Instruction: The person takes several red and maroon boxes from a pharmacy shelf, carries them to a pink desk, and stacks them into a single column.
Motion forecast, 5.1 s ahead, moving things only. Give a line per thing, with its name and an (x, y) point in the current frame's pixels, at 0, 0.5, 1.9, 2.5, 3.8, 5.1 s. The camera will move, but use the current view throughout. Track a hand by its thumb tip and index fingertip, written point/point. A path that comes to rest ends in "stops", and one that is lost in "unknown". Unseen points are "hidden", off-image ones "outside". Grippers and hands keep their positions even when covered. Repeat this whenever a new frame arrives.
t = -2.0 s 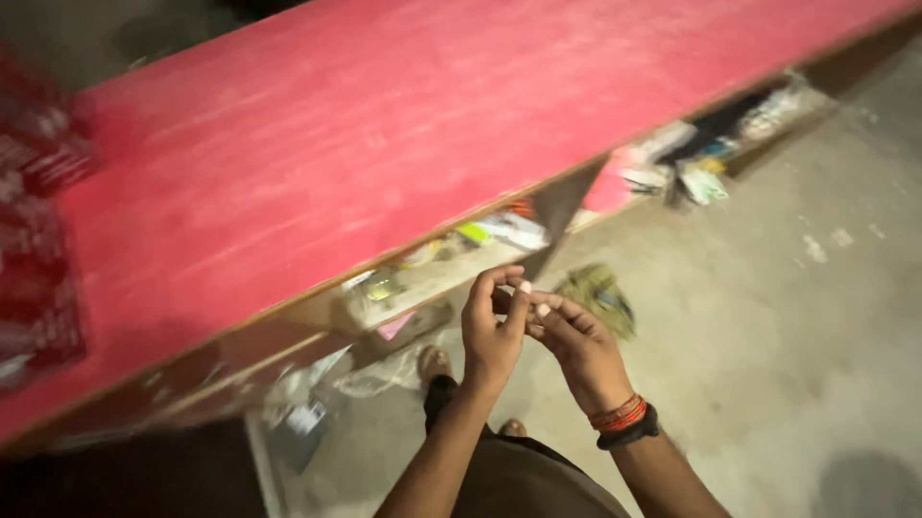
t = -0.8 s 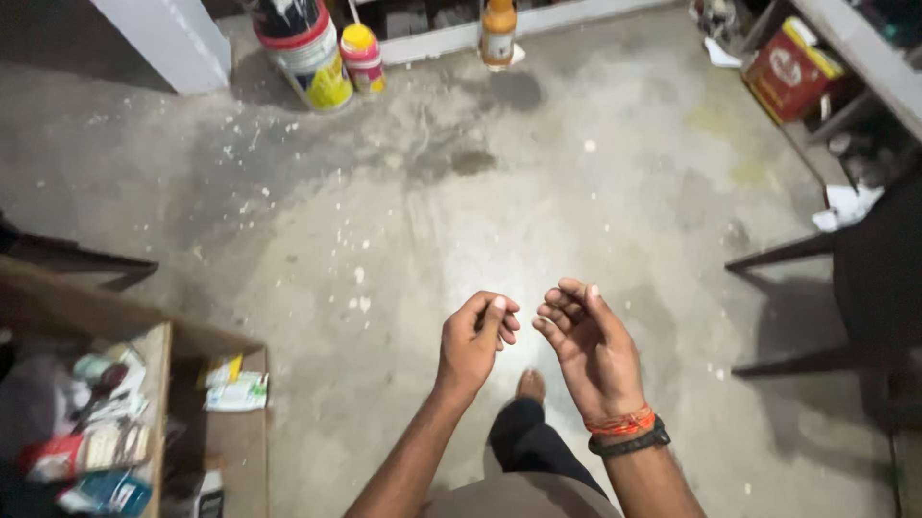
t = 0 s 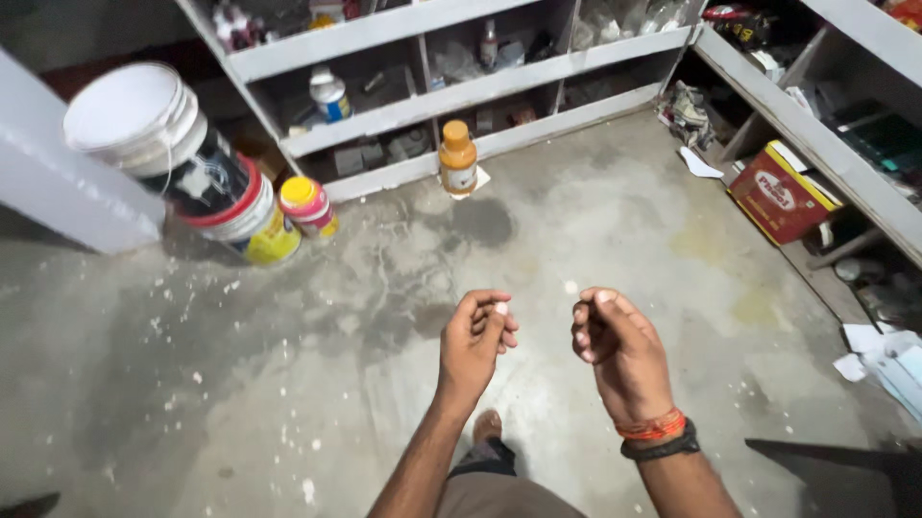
maroon Hemo Forte box: hidden hidden outside outside outside (589, 122)
maroon Hemo Forte box: hidden hidden outside outside outside (523, 92)
left hand: (501, 309)/(508, 300) (516, 102)/(521, 101) outside outside outside (616, 140)/(564, 178)
right hand: (604, 295)/(583, 298) (617, 82)/(601, 87) outside outside outside (502, 89)/(490, 137)

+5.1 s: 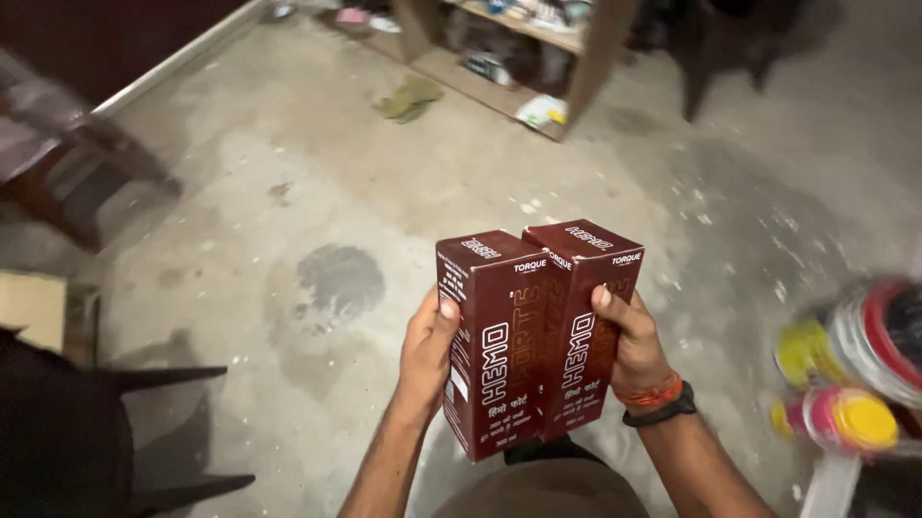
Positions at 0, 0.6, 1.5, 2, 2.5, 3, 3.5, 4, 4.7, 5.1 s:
maroon Hemo Forte box: (493, 345) (261, 39) outside outside outside outside outside outside outside outside
maroon Hemo Forte box: (583, 324) (335, 53) outside outside outside outside outside outside outside outside
left hand: (447, 303)/(476, 280) (290, 109)/(259, 87) outside outside outside outside outside outside outside outside
right hand: (598, 290)/(567, 262) (362, 90)/(356, 84) outside outside outside outside outside outside outside outside

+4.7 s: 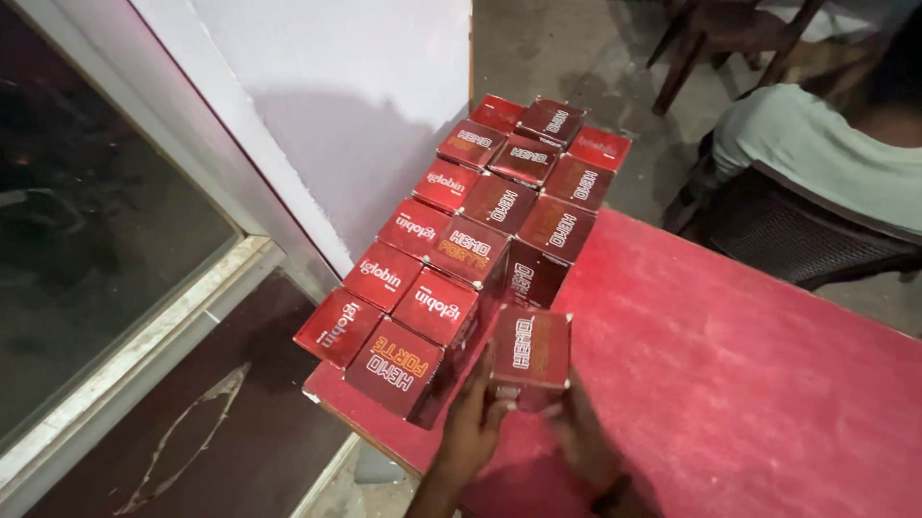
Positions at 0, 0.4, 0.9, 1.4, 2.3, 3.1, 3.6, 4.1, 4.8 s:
maroon Hemo Forte box: (529, 358) (516, 223) (462, 211) (462, 211) hidden hidden hidden hidden hidden
left hand: (507, 404)/(486, 352) (507, 370)/(497, 345) (509, 379)/(510, 362) (557, 388)/(562, 380) outside unknown
right hand: (558, 386)/(557, 327) (516, 323)/(542, 296) (537, 319)/(577, 288) (648, 477)/(638, 454) unknown

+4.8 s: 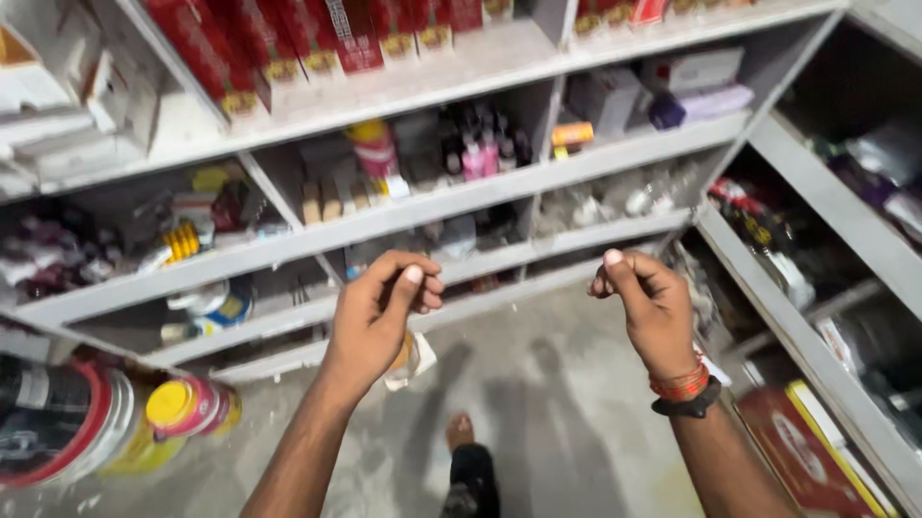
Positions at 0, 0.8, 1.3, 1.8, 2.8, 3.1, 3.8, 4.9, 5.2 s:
red iglobin syrup box: (431, 24) (431, 24) (451, 41) (385, 130) (334, 240) (337, 316) outside hidden hidden
red iglobin syrup box: (393, 29) (393, 29) (393, 29) (393, 29) (390, 89) (367, 235) outside hidden hidden
left hand: (418, 272)/(434, 272) (376, 60)/(381, 56) (409, 72)/(397, 55) (412, 79)/(369, 58) (360, 189)/(310, 184) (323, 269)/(288, 269) outside unknown
right hand: (615, 259)/(602, 285) outside (447, 18)/outside outside (390, 63)/outside (335, 185)/(306, 136) outside unknown

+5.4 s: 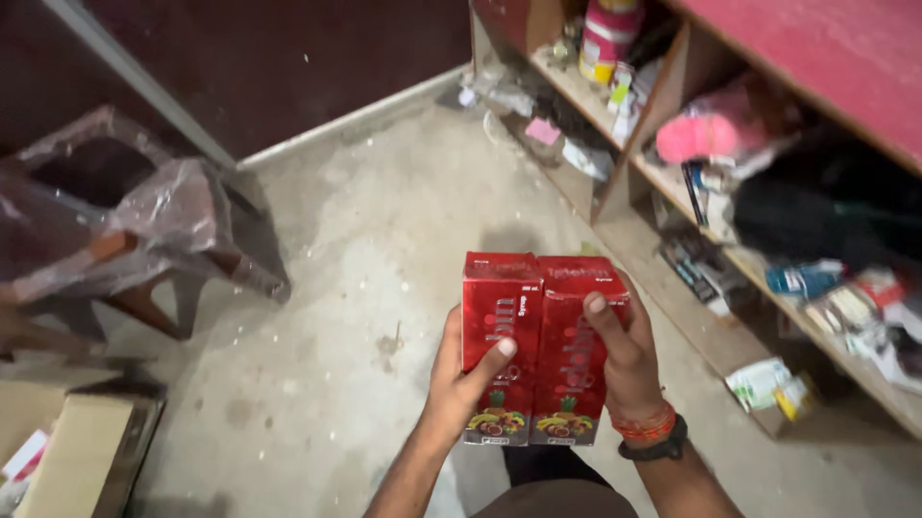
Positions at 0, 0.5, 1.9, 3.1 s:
red iglobin syrup box: (500, 348) (423, 144) outside outside
red iglobin syrup box: (576, 350) (468, 117) outside outside
left hand: (507, 344)/(487, 301) (426, 133)/(419, 122) (496, 20)/outside (490, 1)/outside
right hand: (593, 295)/(577, 267) (472, 77)/(475, 74) outside (525, 8)/outside

